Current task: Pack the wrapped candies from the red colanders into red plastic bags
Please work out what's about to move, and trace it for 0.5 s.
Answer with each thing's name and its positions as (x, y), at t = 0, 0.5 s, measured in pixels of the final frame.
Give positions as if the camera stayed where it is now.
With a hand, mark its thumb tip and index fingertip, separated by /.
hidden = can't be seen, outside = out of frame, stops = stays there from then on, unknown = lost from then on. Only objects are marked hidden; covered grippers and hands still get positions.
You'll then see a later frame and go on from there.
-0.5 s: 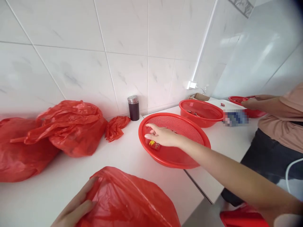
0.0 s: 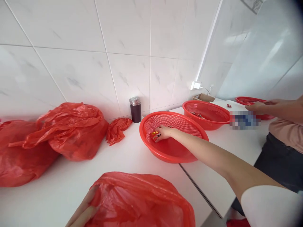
red and yellow candy packet: (155, 134) (155, 124)
right hand: (156, 143)/(155, 131) (154, 134)/(153, 129)

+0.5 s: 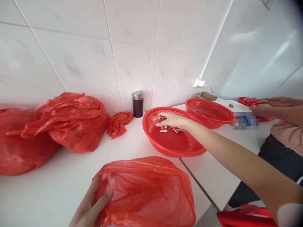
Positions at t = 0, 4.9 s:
right hand: (157, 129)/(156, 124) (138, 104)/(138, 105)

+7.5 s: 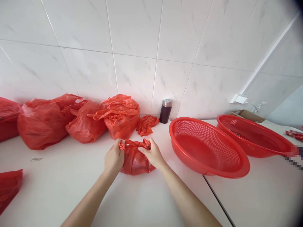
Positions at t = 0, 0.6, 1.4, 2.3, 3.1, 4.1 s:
red plastic bag: (136, 160) (136, 155) (135, 157) (144, 155) (139, 163) (150, 160)
left hand: (122, 144)/(125, 146) (125, 145)/(125, 150) (124, 146)/(125, 149) (129, 146)/(129, 139) (137, 154)/(133, 155) (136, 148)/(136, 151)
right hand: (141, 147)/(149, 147) (149, 146)/(154, 147) (150, 149)/(152, 151) (156, 140)/(160, 144) (150, 154)/(143, 151) (144, 153)/(145, 141)

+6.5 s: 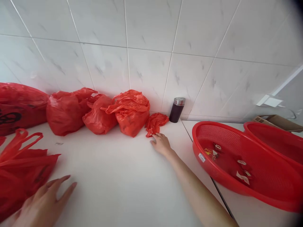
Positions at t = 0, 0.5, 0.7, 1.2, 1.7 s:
red plastic bag: (155, 124) (164, 143) (191, 153) (192, 175) (177, 158)
crumpled red plastic bag: hidden (151, 145) (160, 140) (159, 122) (159, 122)
right hand: (152, 141)/(151, 136) (169, 152)/(167, 151) (224, 154)/(223, 149) (231, 169)/(228, 162) (250, 172)/(254, 164)

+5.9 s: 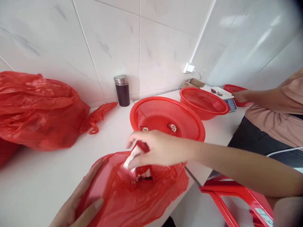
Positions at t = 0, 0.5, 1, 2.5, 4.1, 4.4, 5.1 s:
red plastic bag: hidden hidden hidden (114, 207) (50, 191) (53, 218) (97, 170)
red candy packet with white label: (133, 160) (116, 204) (116, 204) (116, 204) hidden hidden hidden
small red and white candy: (144, 129) (144, 129) (152, 119) hidden hidden hidden hidden
small red and white candy: (173, 127) (173, 127) (173, 127) (108, 215) hidden hidden hidden
right hand: (132, 159)/(131, 144) (155, 134)/(158, 118) (153, 127)/(147, 126) (115, 195)/(115, 184) (117, 89)/(120, 81) (120, 110)/(123, 106) (129, 155)/(132, 141)

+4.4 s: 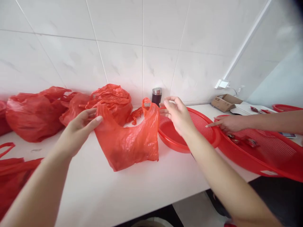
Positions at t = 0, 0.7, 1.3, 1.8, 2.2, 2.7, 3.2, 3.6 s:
red plastic bag: (130, 144) (136, 144) (131, 132) (127, 140) (132, 141) (130, 137) (133, 140) (135, 145)
left hand: (101, 119)/(98, 111) (112, 169)/(111, 154) (94, 88)/(100, 95) (139, 105)/(135, 108) (130, 106)/(131, 116) (118, 118)/(132, 111) (117, 127)/(123, 128) (128, 128)/(129, 128)
right hand: (165, 104)/(165, 103) (157, 141)/(160, 133) (154, 92)/(156, 90) (116, 93)/(111, 90) (134, 111)/(133, 108) (131, 114)/(126, 108) (157, 118)/(155, 124) (137, 127)/(139, 124)

